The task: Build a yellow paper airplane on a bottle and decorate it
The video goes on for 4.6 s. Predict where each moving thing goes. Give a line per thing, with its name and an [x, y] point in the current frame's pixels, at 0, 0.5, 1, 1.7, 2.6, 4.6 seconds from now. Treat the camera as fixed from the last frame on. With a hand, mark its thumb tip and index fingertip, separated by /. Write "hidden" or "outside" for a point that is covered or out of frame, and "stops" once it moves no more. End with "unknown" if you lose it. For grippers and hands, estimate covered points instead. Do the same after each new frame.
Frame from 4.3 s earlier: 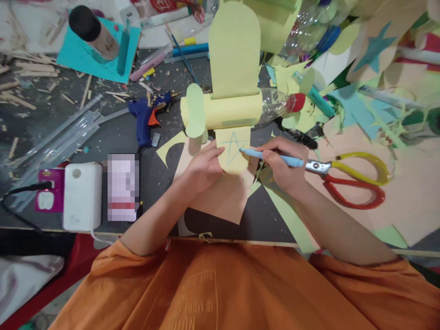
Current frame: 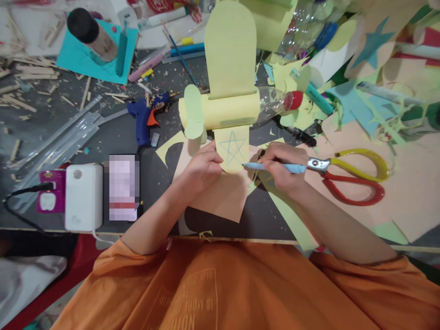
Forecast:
light blue marker pen: [274, 167] [281, 149] [282, 148] [280, 152] [278, 154] [302, 134]
right hand: [266, 160]/[266, 175] [266, 141]/[257, 144] [254, 143]/[254, 146] [251, 151]/[255, 157] [250, 156]/[254, 162] [271, 127]/[270, 136]

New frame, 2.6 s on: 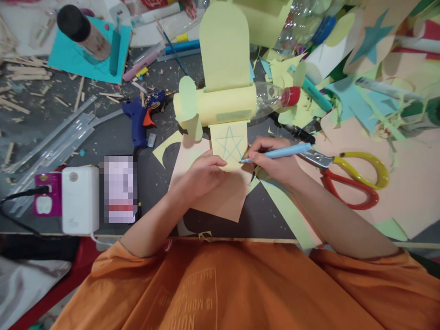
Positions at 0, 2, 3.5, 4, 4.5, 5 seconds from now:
light blue marker pen: [276, 153] [300, 132] [269, 144] [261, 138] [261, 138] [260, 143]
yellow paper and bottle airplane: [228, 104] [228, 103] [227, 109] stops
left hand: [230, 163]/[232, 154] [217, 152]/[226, 141] [221, 152]/[232, 139] [227, 163]/[230, 143] [226, 166]/[232, 143] [225, 166]/[229, 146]
right hand: [248, 156]/[252, 162] [268, 126]/[268, 135] [256, 141]/[247, 144] [248, 135]/[247, 135] [243, 134]/[245, 135] [241, 141]/[243, 143]

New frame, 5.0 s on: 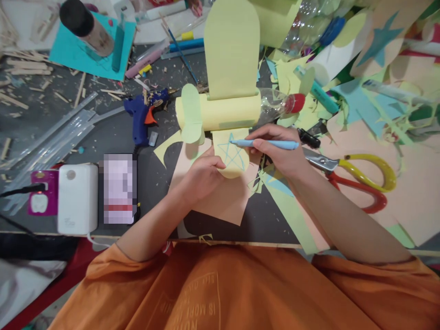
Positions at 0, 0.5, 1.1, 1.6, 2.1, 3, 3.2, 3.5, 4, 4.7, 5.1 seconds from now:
light blue marker pen: [265, 144] [267, 142] [269, 144] [270, 143] [279, 140] [280, 148] [279, 148] [281, 148] [282, 149] [283, 151] [282, 153]
left hand: [229, 166]/[233, 147] [228, 167]/[232, 147] [229, 167]/[232, 151] [229, 167]/[234, 148] [228, 163]/[233, 147] [230, 166]/[236, 151] [229, 165]/[234, 150] [229, 164]/[229, 152] [228, 165]/[225, 154] [228, 165]/[225, 154] [228, 165]/[228, 153]
right hand: [246, 142]/[248, 143] [247, 139]/[249, 141] [249, 141]/[249, 143] [250, 139]/[250, 142] [264, 135]/[261, 137] [249, 146]/[257, 152] [249, 143]/[256, 150] [247, 143]/[255, 152] [252, 145]/[258, 154] [255, 151]/[259, 160] [255, 154]/[258, 162]

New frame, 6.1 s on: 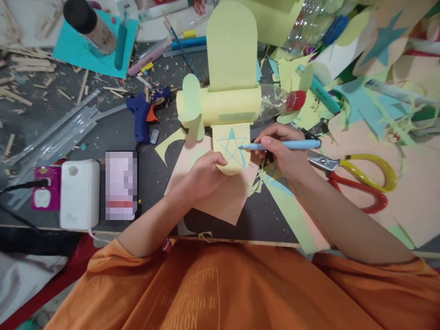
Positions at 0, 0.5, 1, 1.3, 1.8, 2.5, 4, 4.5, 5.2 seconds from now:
light blue marker pen: [280, 146] [276, 157] [265, 168] [268, 166] [265, 170] [268, 166] [269, 170] stops
left hand: [228, 162]/[232, 155] [233, 167]/[237, 151] [234, 168]/[244, 145] [234, 168]/[243, 147] [234, 167]/[243, 142] [235, 167]/[246, 141] [235, 167]/[249, 139] [235, 167]/[246, 143] [235, 168]/[245, 146]
right hand: [255, 137]/[257, 146] [253, 152]/[251, 151] [242, 163]/[241, 165] [244, 161]/[244, 163] [243, 163]/[241, 166] [245, 160]/[245, 162] [245, 163]/[246, 169] [245, 165]/[247, 169] [247, 163]/[250, 169]

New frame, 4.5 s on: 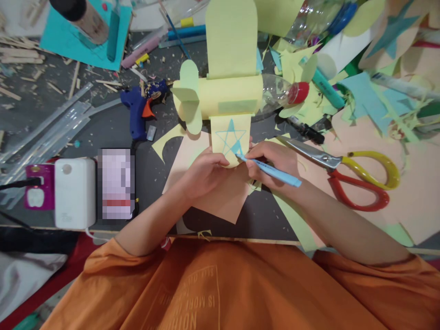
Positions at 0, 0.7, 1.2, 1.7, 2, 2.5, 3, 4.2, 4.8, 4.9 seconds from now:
light blue marker pen: [271, 170] [272, 169] [278, 143] [283, 142] [279, 145] [280, 146] [282, 142] [284, 141] [288, 137] [288, 136]
left hand: [235, 165]/[247, 140] [235, 166]/[246, 143] [234, 159]/[240, 146] [239, 165]/[246, 151] [239, 165]/[246, 144] [239, 165]/[246, 150] [239, 164]/[247, 155] [239, 164]/[246, 154] [234, 161]/[240, 155] [231, 159]/[237, 155]
right hand: [246, 162]/[247, 167] [248, 161]/[251, 166] [254, 143]/[250, 140] [251, 142]/[255, 147] [244, 146]/[253, 152] [245, 149]/[256, 156] [246, 143]/[256, 149] [247, 142]/[259, 148] [256, 131]/[262, 143] [261, 129]/[262, 142]

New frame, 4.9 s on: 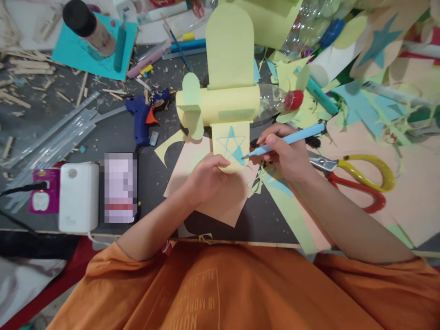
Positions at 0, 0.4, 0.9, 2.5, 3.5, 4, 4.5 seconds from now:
light blue marker pen: [285, 141] [274, 139] [264, 145] [266, 146] [268, 144] [267, 148] [269, 144]
left hand: [231, 163]/[236, 159] [227, 146]/[247, 137] [226, 150]/[238, 142] [228, 152]/[232, 156] [227, 151]/[235, 149] stops
right hand: [258, 134]/[260, 147] [266, 130]/[253, 135] [249, 145]/[249, 143] [248, 143]/[250, 144] [251, 140]/[253, 143] [249, 145]/[251, 149] [253, 141]/[253, 142]

